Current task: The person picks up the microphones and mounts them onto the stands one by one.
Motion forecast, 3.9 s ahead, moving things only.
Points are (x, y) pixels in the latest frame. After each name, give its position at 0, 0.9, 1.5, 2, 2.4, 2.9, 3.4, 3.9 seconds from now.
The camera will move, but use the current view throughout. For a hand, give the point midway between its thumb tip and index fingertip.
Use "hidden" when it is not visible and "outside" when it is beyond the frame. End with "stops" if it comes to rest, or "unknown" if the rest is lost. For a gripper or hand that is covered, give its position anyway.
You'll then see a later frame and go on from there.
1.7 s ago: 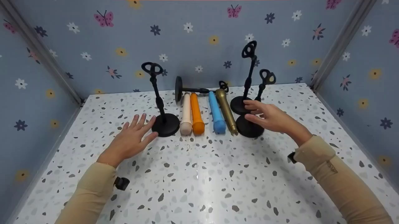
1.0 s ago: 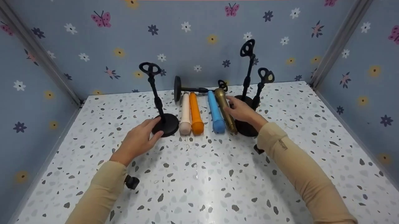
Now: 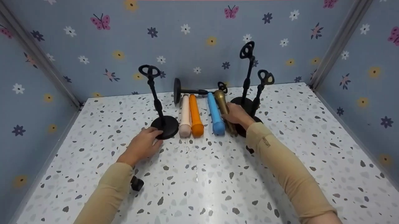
gold microphone: (224, 110) (222, 103) (226, 89) (236, 96) (239, 99) (240, 102) stops
black microphone stand: (158, 105) (158, 105) (158, 105) (158, 105) (158, 105) (158, 105) (158, 109) (157, 116)
left hand: (158, 133) (158, 133) (159, 133) (158, 129) (153, 109) (156, 102) (157, 107) (156, 114)
right hand: (219, 109) (219, 99) (224, 87) (230, 88) (234, 89) (233, 92) (230, 96) (232, 96)

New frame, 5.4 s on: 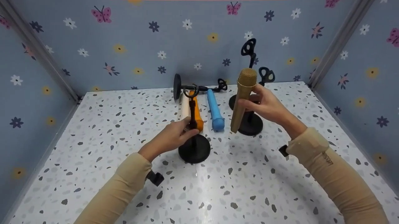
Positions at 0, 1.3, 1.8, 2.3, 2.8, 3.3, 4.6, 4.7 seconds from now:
gold microphone: (243, 99) (262, 73) (270, 61) (270, 51) (235, 57) (227, 53) (230, 86) (229, 87)
black microphone stand: (193, 124) (213, 121) stops
left hand: (193, 124) (212, 123) (212, 121) (213, 115) stops
right hand: (234, 91) (257, 62) (256, 58) (253, 49) (222, 56) (211, 66) (212, 86) (211, 86)

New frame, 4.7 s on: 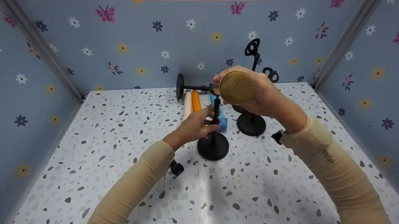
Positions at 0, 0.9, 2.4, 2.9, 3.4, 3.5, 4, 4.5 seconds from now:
gold microphone: (233, 88) (223, 87) stops
right hand: (215, 86) (211, 83) (211, 85) (219, 88) (223, 122) (221, 129) (216, 139) (216, 145)

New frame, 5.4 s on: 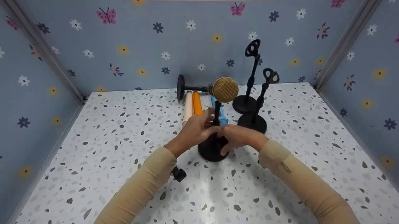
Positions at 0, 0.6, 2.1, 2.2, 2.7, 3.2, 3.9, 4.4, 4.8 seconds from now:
gold microphone: (224, 90) (225, 89) (224, 94) stops

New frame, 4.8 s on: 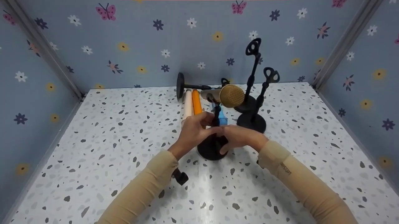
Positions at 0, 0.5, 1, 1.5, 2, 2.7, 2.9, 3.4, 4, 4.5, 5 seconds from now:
gold microphone: (225, 96) (225, 97) (225, 96) (225, 96) (225, 96) (225, 96) (225, 96) (218, 98) (190, 103) (162, 99) (142, 87)
black microphone stand: (216, 122) (215, 122) (216, 123) (215, 123) (215, 123) (215, 123) (215, 122) (210, 125) (189, 129) (168, 126) (153, 115)
left hand: (215, 122) (215, 122) (215, 122) (210, 133) (206, 145) (206, 145) (206, 145) (200, 147) (183, 150) (164, 149) (153, 140)
right hand: (214, 144) (215, 144) (215, 144) (214, 143) (214, 144) (215, 146) (215, 146) (210, 146) (192, 150) (176, 148) (163, 138)

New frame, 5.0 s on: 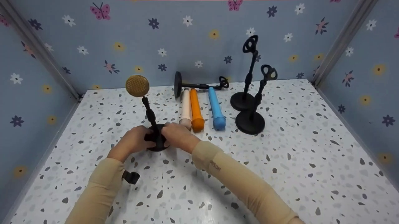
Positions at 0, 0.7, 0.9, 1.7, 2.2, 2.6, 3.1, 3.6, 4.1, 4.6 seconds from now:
gold microphone: (138, 86) (135, 69) stops
black microphone stand: (150, 115) (147, 100) stops
left hand: (151, 140) (147, 126) (146, 124) (147, 123) (147, 122) (147, 122) (146, 125) (154, 122) stops
right hand: (161, 138) (156, 124) (156, 122) (160, 126) (168, 107) (184, 100) (193, 99) (197, 95) (198, 86) (200, 86)

